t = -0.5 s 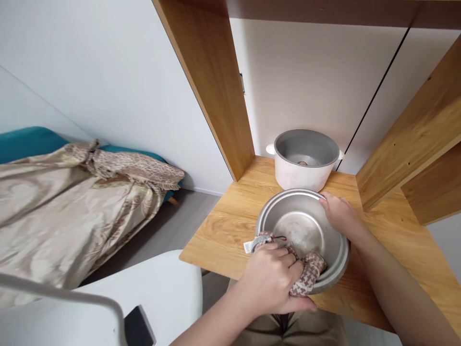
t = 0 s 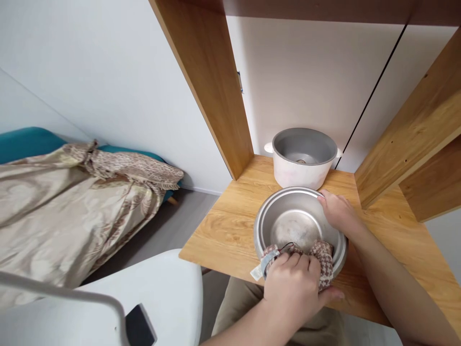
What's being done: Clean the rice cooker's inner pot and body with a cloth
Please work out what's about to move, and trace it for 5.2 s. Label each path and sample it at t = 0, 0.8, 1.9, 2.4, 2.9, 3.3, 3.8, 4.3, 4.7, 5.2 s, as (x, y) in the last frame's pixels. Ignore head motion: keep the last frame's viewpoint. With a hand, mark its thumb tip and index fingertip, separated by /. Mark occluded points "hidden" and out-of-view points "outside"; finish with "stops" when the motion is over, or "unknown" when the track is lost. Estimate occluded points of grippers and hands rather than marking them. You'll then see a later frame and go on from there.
brown and white checkered cloth: (314, 258) (309, 261) (319, 248) (314, 253) (311, 258) (316, 250) (317, 246) (305, 257) (312, 254) (319, 247)
left hand: (343, 294)/(312, 275) (326, 306)/(298, 273) (362, 289)/(325, 269) (335, 292)/(310, 274) (320, 283)/(301, 277) (334, 272)/(322, 275) (336, 274)/(318, 273) (312, 285)/(294, 269) (323, 278)/(309, 278) (340, 270)/(325, 271)

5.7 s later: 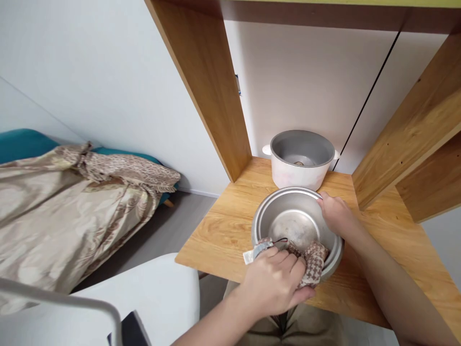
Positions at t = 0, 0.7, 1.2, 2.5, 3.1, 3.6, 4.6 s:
brown and white checkered cloth: (308, 259) (312, 254) (318, 245) (301, 268) (311, 261) (311, 260) (313, 256)
left hand: (315, 287)/(297, 275) (330, 274)/(312, 277) (339, 264)/(326, 264) (304, 303)/(289, 284) (326, 287)/(310, 286) (326, 291)/(308, 283) (334, 280)/(319, 282)

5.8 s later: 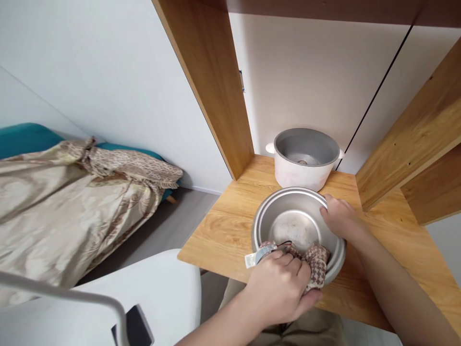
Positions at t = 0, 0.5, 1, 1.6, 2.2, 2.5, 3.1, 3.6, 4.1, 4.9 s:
brown and white checkered cloth: (310, 259) (305, 269) (315, 262) (313, 260) (304, 267) (308, 268) (317, 256) (312, 260) (313, 262) (317, 254)
left hand: (319, 291)/(300, 282) (312, 295)/(293, 283) (333, 291)/(314, 287) (328, 293)/(308, 284) (313, 299)/(291, 285) (321, 299)/(299, 290) (344, 284)/(324, 283) (329, 296)/(306, 285) (331, 292)/(311, 286) (344, 280)/(325, 280)

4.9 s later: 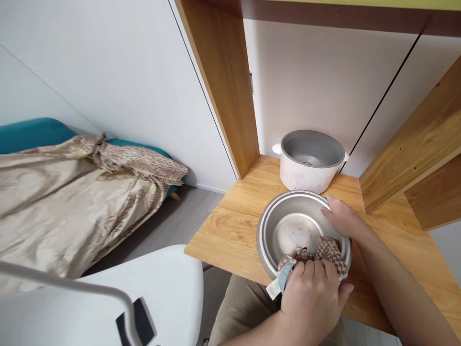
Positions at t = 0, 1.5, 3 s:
brown and white checkered cloth: (321, 254) (307, 265) (307, 261)
left hand: (348, 280)/(329, 279) (314, 293)/(294, 280) (315, 289)/(293, 275)

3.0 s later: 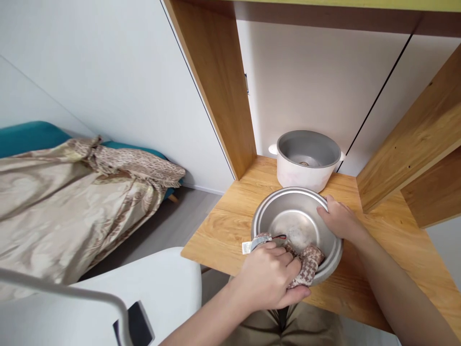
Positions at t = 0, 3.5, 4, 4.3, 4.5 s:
brown and white checkered cloth: (303, 261) (313, 259) (314, 266) (320, 257) (324, 253)
silver metal inner pot: (297, 235) (307, 235) stops
left hand: (311, 289)/(290, 276) (327, 289)/(304, 278) (325, 299)/(300, 280) (338, 287)/(317, 277) (345, 279)/(326, 276)

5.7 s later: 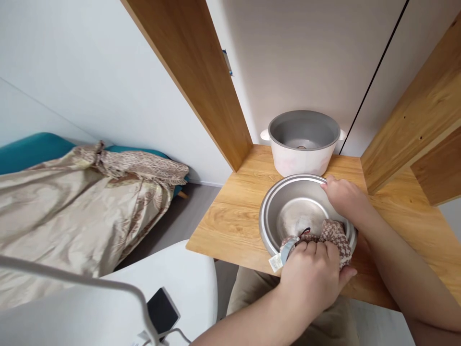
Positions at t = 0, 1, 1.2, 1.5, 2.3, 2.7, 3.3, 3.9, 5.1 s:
brown and white checkered cloth: (326, 235) (325, 233) (327, 234) (325, 233) (326, 232) (325, 231) (327, 225) (323, 251) (326, 241)
left hand: (353, 269)/(329, 262) (353, 262)/(330, 255) (355, 261)/(332, 255) (349, 265)/(325, 255) (350, 260)/(329, 253) (351, 257)/(331, 253) (361, 253)/(338, 246) (332, 289)/(313, 267) (335, 270)/(317, 263)

